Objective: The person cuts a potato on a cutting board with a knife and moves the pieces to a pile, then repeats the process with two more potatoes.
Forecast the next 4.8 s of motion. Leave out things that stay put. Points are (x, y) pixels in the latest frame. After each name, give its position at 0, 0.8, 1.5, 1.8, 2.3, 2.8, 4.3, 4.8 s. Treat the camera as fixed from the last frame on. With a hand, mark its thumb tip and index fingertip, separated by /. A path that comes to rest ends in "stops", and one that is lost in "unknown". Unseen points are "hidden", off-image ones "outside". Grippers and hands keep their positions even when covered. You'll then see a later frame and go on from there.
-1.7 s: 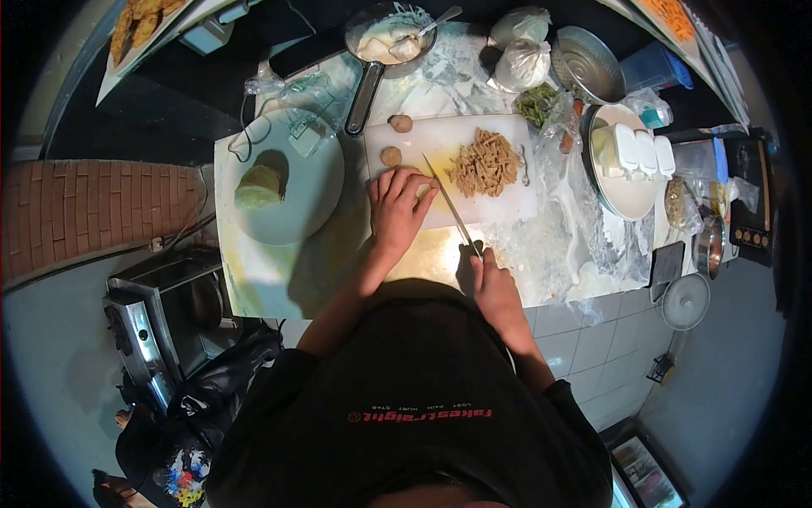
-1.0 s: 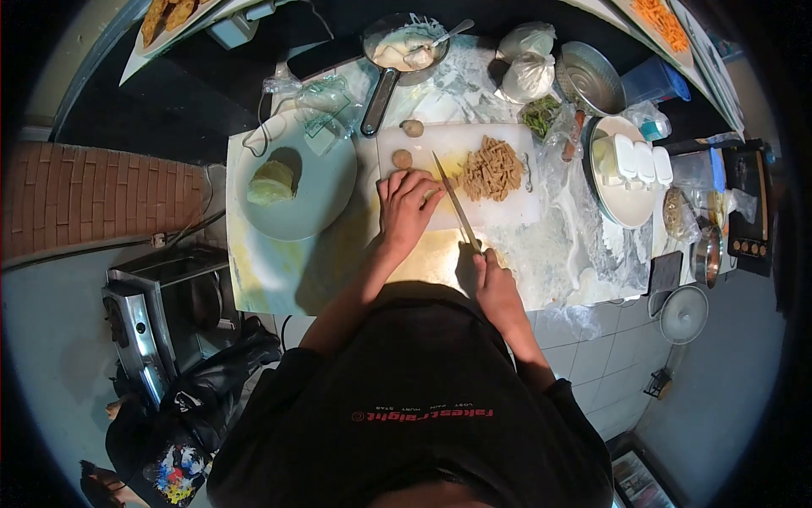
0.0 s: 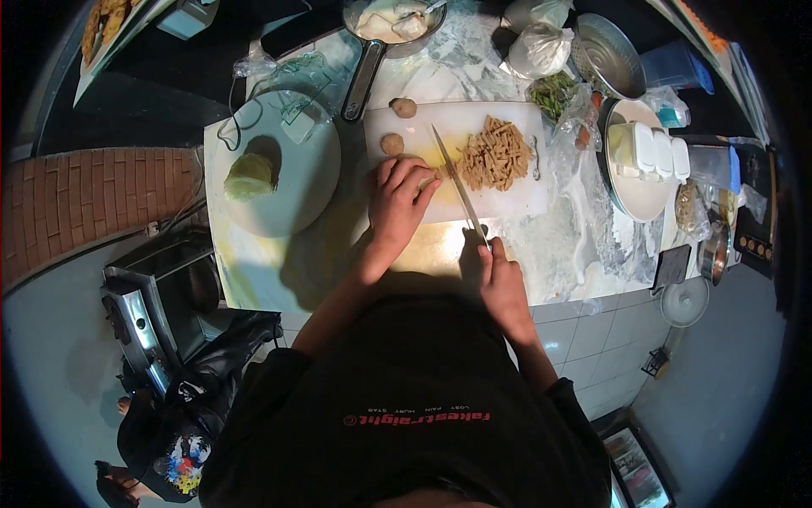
kitchen knife: (466, 199) (457, 201) (450, 201) (456, 202) (458, 203) (456, 201) (463, 221) (495, 220)
small brown potato: (431, 178) (430, 176) (430, 176) (431, 176) (431, 177) (433, 176) (424, 179) (449, 171)
left hand: (437, 185)/(431, 176) (436, 184)/(430, 177) (435, 184)/(429, 179) (435, 184)/(429, 178) (435, 185)/(429, 177) (435, 185)/(430, 178) (428, 182)/(424, 170) (455, 182)/(449, 165)
right hand: (481, 248)/(488, 245) (476, 250)/(483, 253) (465, 243)/(478, 246) (471, 243)/(479, 241) (474, 247)/(482, 252) (471, 245)/(478, 249) (480, 269)/(487, 267) (506, 269)/(504, 270)

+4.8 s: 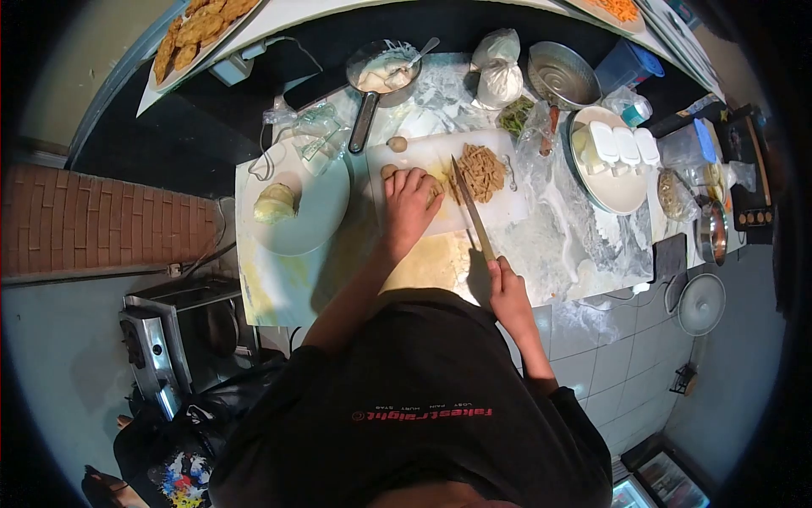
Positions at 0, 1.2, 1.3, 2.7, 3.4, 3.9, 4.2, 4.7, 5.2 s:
kitchen knife: (477, 222) (461, 229) (460, 233) (459, 226) stops
left hand: (441, 197)/(435, 183) (437, 200)/(432, 188) (437, 202)/(433, 191) (438, 216)/(434, 195) stops
right hand: (492, 261)/(493, 268) (479, 265)/(487, 269) (480, 265)/(483, 267) (475, 264)/(483, 270) (469, 251)/(477, 258) (471, 258)/(481, 264) stops

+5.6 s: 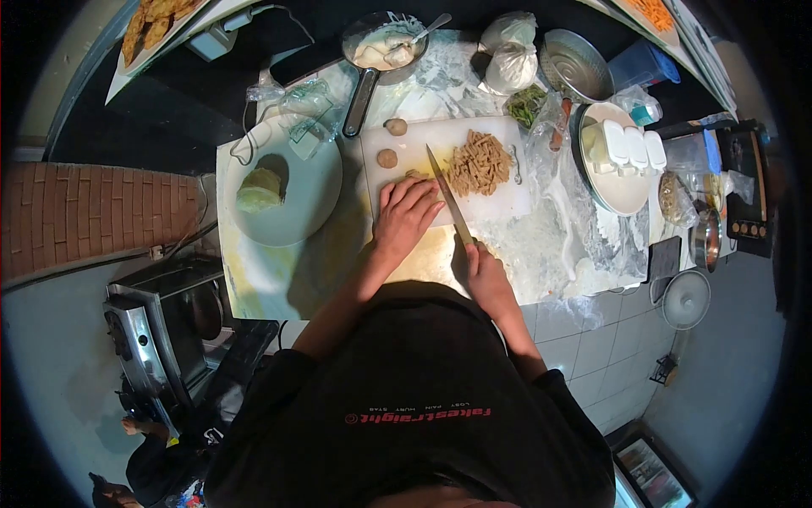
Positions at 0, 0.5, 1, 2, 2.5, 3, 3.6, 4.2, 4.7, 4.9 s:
left hand: (439, 206)/(436, 191) (443, 204)/(438, 188) (443, 191)/(442, 184) (423, 183)/(426, 177) (429, 187)/(426, 178) stops
right hand: (469, 245)/(471, 251) (476, 248)/(481, 251) (484, 253)/(488, 257) (480, 254)/(485, 257) (473, 255)/(477, 260) (470, 255)/(472, 256) (467, 252)/(472, 255) (458, 242)/(471, 243) (478, 248)/(494, 252) (483, 249)/(500, 253)

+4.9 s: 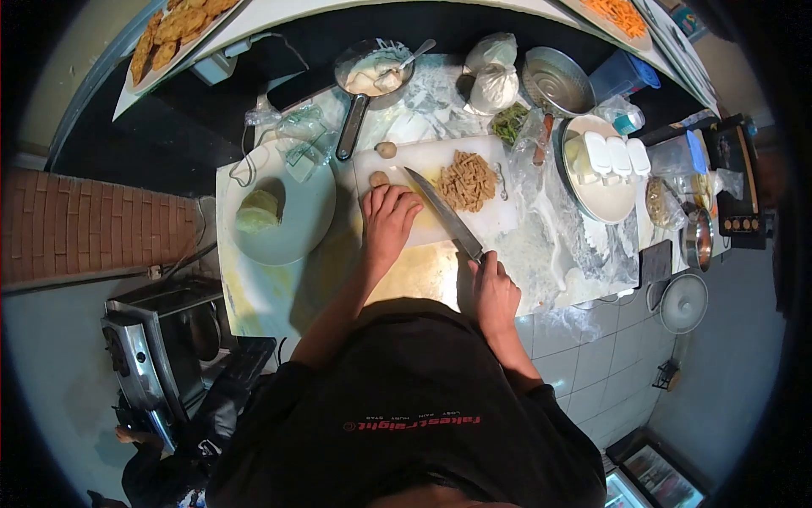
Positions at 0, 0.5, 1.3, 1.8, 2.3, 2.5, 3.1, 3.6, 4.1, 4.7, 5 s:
kitchen knife: (453, 226) (463, 234) (439, 222) (436, 227) (437, 226) (435, 226) (437, 226) (436, 227) (436, 224) (437, 225) (437, 219)
left hand: (419, 209)/(416, 199) (455, 222)/(451, 197) (422, 220)/(417, 206) stops
right hand: (472, 263)/(489, 267) (477, 267)/(493, 270) (457, 264)/(462, 269) (453, 269)/(459, 277) (451, 260)/(458, 264) (449, 260)/(459, 260) (453, 264)/(462, 266) (453, 264)/(460, 268) (454, 262)/(462, 268) (453, 259)/(458, 263) (451, 252)/(460, 252)

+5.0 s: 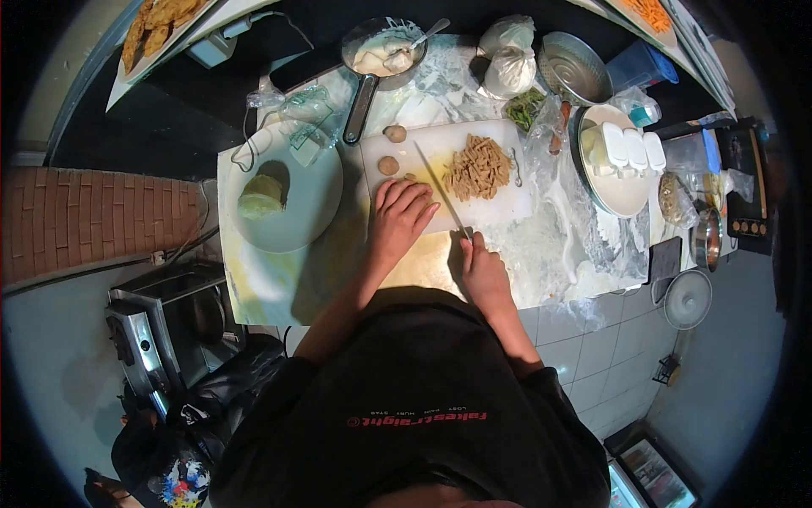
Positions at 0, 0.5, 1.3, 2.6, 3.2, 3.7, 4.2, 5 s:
kitchen knife: (449, 206) (466, 206) (454, 220) (466, 230) (457, 223) (452, 219) (457, 213) (451, 216)
right hand: (463, 241)/(472, 241) (481, 245)/(484, 249) (471, 257)/(473, 258) (484, 269)/(485, 275) (473, 265)/(479, 266) (466, 261)/(476, 262) (473, 251)/(485, 252) (469, 256)/(478, 258)

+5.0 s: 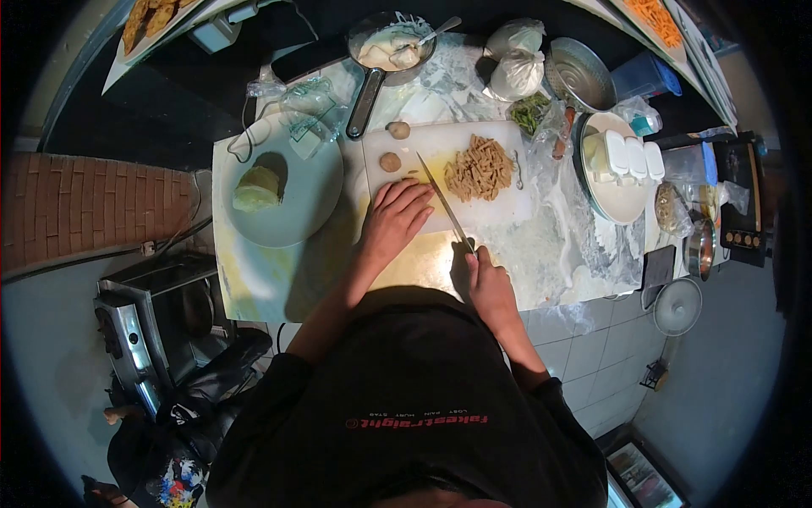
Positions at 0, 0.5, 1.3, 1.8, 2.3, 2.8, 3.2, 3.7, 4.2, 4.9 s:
small brown potato: (428, 199) (428, 205) (413, 207) (412, 205) (418, 184) (426, 187) (426, 188) (429, 187) (429, 187) (411, 193)
left hand: (429, 212)/(432, 191) (430, 215)/(433, 196) (415, 195)/(410, 185) (419, 181)/(417, 173) (421, 188)/(417, 179) (430, 192)/(427, 186) (431, 191)/(429, 185) (432, 192)/(431, 187) (434, 191)/(431, 189) (419, 196)/(410, 189)
right hand: (469, 257)/(478, 260) (468, 250)/(477, 252) (473, 258)/(477, 260) (476, 249)/(479, 253) (473, 247)/(475, 256) (471, 251)/(472, 252) (469, 250)/(472, 253) (470, 248)/(472, 248) (472, 243)/(478, 243) (475, 246)/(480, 245)

